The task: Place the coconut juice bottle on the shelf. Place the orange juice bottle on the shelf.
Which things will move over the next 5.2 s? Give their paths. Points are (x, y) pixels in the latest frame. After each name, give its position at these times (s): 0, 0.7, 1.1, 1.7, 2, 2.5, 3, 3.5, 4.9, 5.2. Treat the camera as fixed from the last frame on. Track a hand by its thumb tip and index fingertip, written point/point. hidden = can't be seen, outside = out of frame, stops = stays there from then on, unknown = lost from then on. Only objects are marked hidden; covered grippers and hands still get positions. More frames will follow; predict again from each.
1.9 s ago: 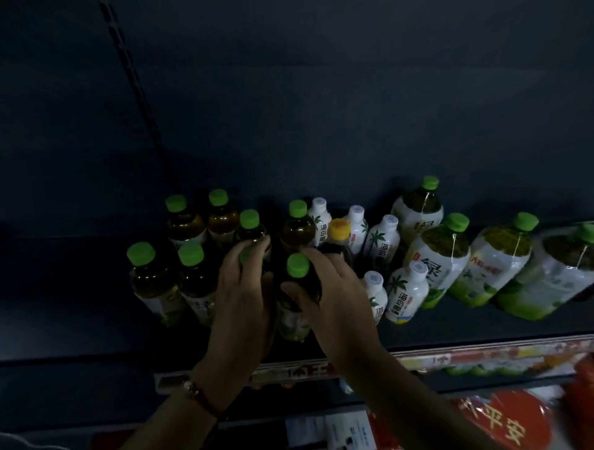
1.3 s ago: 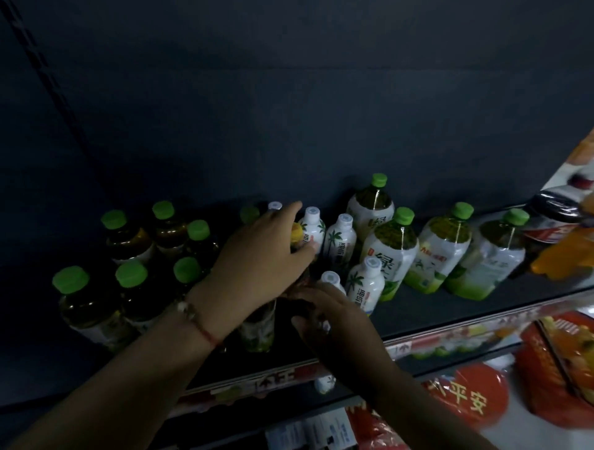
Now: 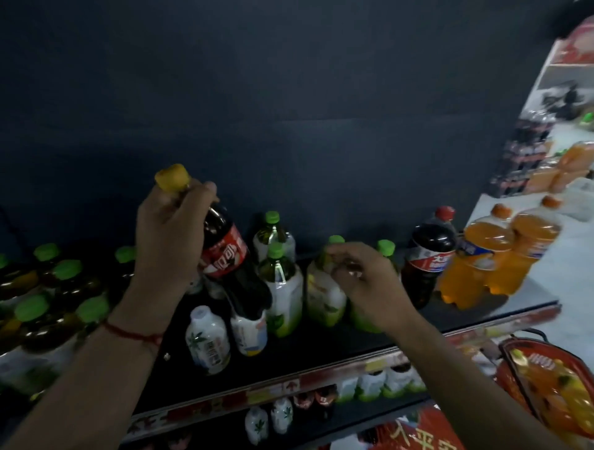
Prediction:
yellow-capped cola bottle: (223, 249) (343, 306) (266, 433) outside outside (227, 434) (218, 420) stops
large red-capped Dayao soda bottle: (429, 258) (420, 259) (430, 397) outside outside outside (355, 438) (347, 400) (340, 379) (340, 379)
white coconut juice bottle: (256, 424) (256, 424) (256, 424) (256, 424) (256, 424) (256, 424) (256, 424) hidden outside outside
white coconut juice bottle: (282, 415) (282, 415) (282, 415) (282, 415) (282, 415) (282, 415) (282, 415) (282, 415) (282, 434) outside
left hand: (211, 181)/(214, 200) (340, 250)/(345, 264) (248, 365)/(260, 383) outside outside (230, 412)/(226, 421) (236, 411)/(209, 399) (291, 424)/(277, 395) outside/(244, 445) outside
right hand: (332, 267)/(325, 251) (407, 256)/(432, 233) (415, 393)/(439, 344) outside outside/(305, 441) outside/(323, 429) (341, 449)/(359, 420) (334, 410)/(353, 384) (273, 439)/(278, 427) outside/(310, 436)

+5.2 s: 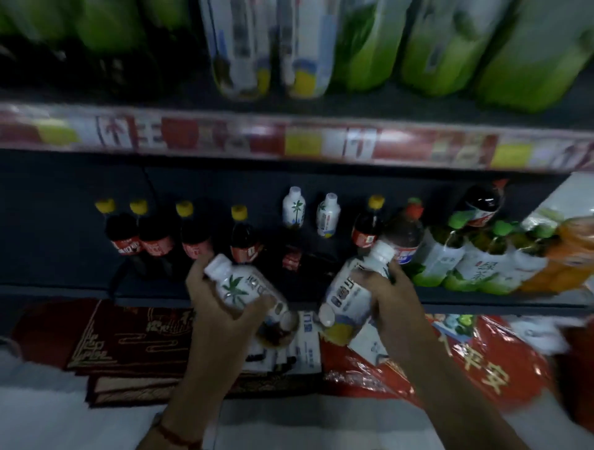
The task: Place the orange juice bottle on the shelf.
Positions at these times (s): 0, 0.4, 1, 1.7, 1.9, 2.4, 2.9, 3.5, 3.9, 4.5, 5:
yellow-capped cola bottle: (295, 261) (295, 261) (295, 261) (295, 261) (295, 261) (295, 261) (293, 255) (264, 228) stops
white coconut juice bottle: (251, 297) (222, 101) outside (197, 24) (185, 34) stops
white coconut juice bottle: (355, 295) (578, 149) outside (273, 24) (268, 22) stops
white coconut juice bottle: (293, 207) (293, 207) (293, 207) (293, 207) (293, 207) (293, 207) (293, 207) (293, 207) (290, 218) (296, 281) (255, 279)
left hand: (266, 297)/(224, 255) outside outside (213, 51)/outside (202, 49)/outside (252, 269)/(249, 222) (255, 249)/(247, 224) (255, 247)/(245, 222) (253, 251)/(244, 223) (316, 288)/(301, 256) (268, 285)/(259, 258)
right hand: (352, 273)/(361, 256) outside outside (255, 2)/outside outside (316, 279)/(319, 248) (309, 271)/(319, 248) (259, 260)/(267, 238) (285, 203)/(284, 182) (297, 247)/(292, 241) (305, 220)/(323, 219)

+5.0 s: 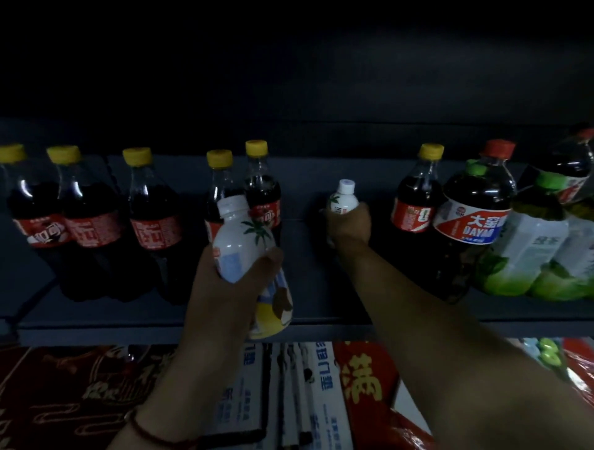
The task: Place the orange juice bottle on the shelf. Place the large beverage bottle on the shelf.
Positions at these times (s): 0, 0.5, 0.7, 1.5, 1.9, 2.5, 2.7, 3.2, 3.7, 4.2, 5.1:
large red-capped Dayao soda bottle: (470, 221) (470, 221) (470, 221) (470, 221) (470, 221) (470, 221) (470, 221) (450, 220) (393, 206) (382, 213) (382, 213)
white coconut juice bottle: (251, 266) (131, 221) hidden outside outside outside stops
white coconut juice bottle: (343, 212) hidden hidden outside outside outside stops
large green tea bottle: (522, 239) (522, 239) (522, 239) (522, 239) (522, 239) (522, 239) (522, 239) (522, 240) (516, 246) (515, 288) outside

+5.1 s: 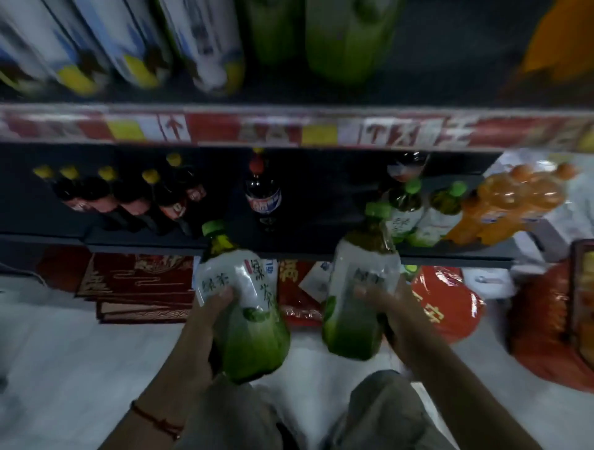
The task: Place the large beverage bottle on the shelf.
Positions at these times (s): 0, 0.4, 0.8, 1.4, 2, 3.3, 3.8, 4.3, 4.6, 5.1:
large green tea bottle: (241, 306) (243, 238) outside outside outside stops
large green tea bottle: (362, 283) (584, 241) outside outside outside stops
large green tea bottle: (403, 212) (403, 212) (403, 212) (403, 212) (403, 212) (371, 262) (316, 314) outside outside outside
large green tea bottle: (438, 215) (438, 215) (438, 215) (438, 215) (438, 215) (418, 253) (540, 326) outside outside outside
left hand: (239, 292)/(247, 282) (297, 238)/(215, 142) outside outside (421, 255)/(419, 231) (388, 273)/(364, 242) (348, 349)/(309, 271) outside outside outside
right hand: (355, 295)/(353, 270) outside/(563, 184) outside outside (498, 245)/(500, 208) (415, 235)/(420, 232) outside/(586, 275) unknown

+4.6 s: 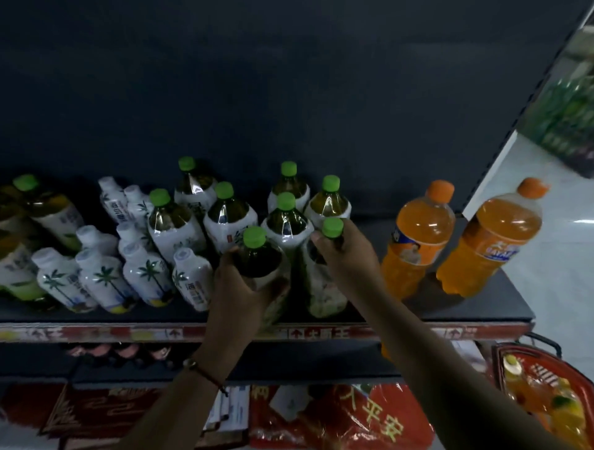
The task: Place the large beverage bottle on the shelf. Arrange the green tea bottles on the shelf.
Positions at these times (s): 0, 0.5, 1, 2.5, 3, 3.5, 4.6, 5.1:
large green tea bottle: (262, 276) (257, 250) (253, 254) (253, 254) (253, 254) (253, 254) (253, 254) hidden
large green tea bottle: (326, 269) (321, 253) (319, 250) (319, 250) (319, 250) (319, 250) (319, 250) hidden
orange drink bottle: (416, 241) (416, 241) (413, 241) hidden hidden hidden outside hidden
orange drink bottle: (492, 239) (492, 239) (492, 239) hidden hidden hidden outside hidden
left hand: (290, 281)/(256, 250) (285, 259)/(234, 223) (457, 263)/(408, 198) unknown
right hand: (316, 231)/(319, 227) (315, 236)/(316, 218) (506, 252)/(542, 218) unknown

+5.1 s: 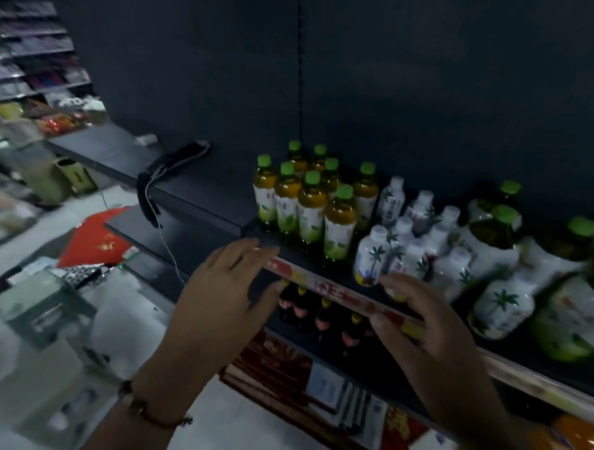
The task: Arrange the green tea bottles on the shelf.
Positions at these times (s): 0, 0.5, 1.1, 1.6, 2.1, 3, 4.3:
small green tea bottle: (266, 193) (266, 193) (258, 187) (256, 199) (250, 199) (245, 203) (259, 201)
small green tea bottle: (288, 201) (288, 201) (285, 196) (279, 201) (273, 201) (274, 208) (278, 203)
small green tea bottle: (312, 211) (312, 211) (312, 211) (312, 211) (312, 211) (298, 217) (296, 212)
small green tea bottle: (340, 225) (340, 225) (340, 225) (340, 225) (340, 225) (340, 225) (285, 118)
left hand: (277, 282)/(274, 249) (271, 182)/(262, 145) (266, 206)/(270, 155) (253, 222)/(263, 200) (248, 224)/(259, 187) (273, 202)/(296, 165) (250, 195)/(256, 157)
right hand: (373, 313)/(375, 277) (288, 171)/(290, 146) (278, 180)/(282, 172) (273, 184)/(277, 173) (270, 181)/(281, 161) (286, 185)/(308, 188) (279, 92)/(289, 84)

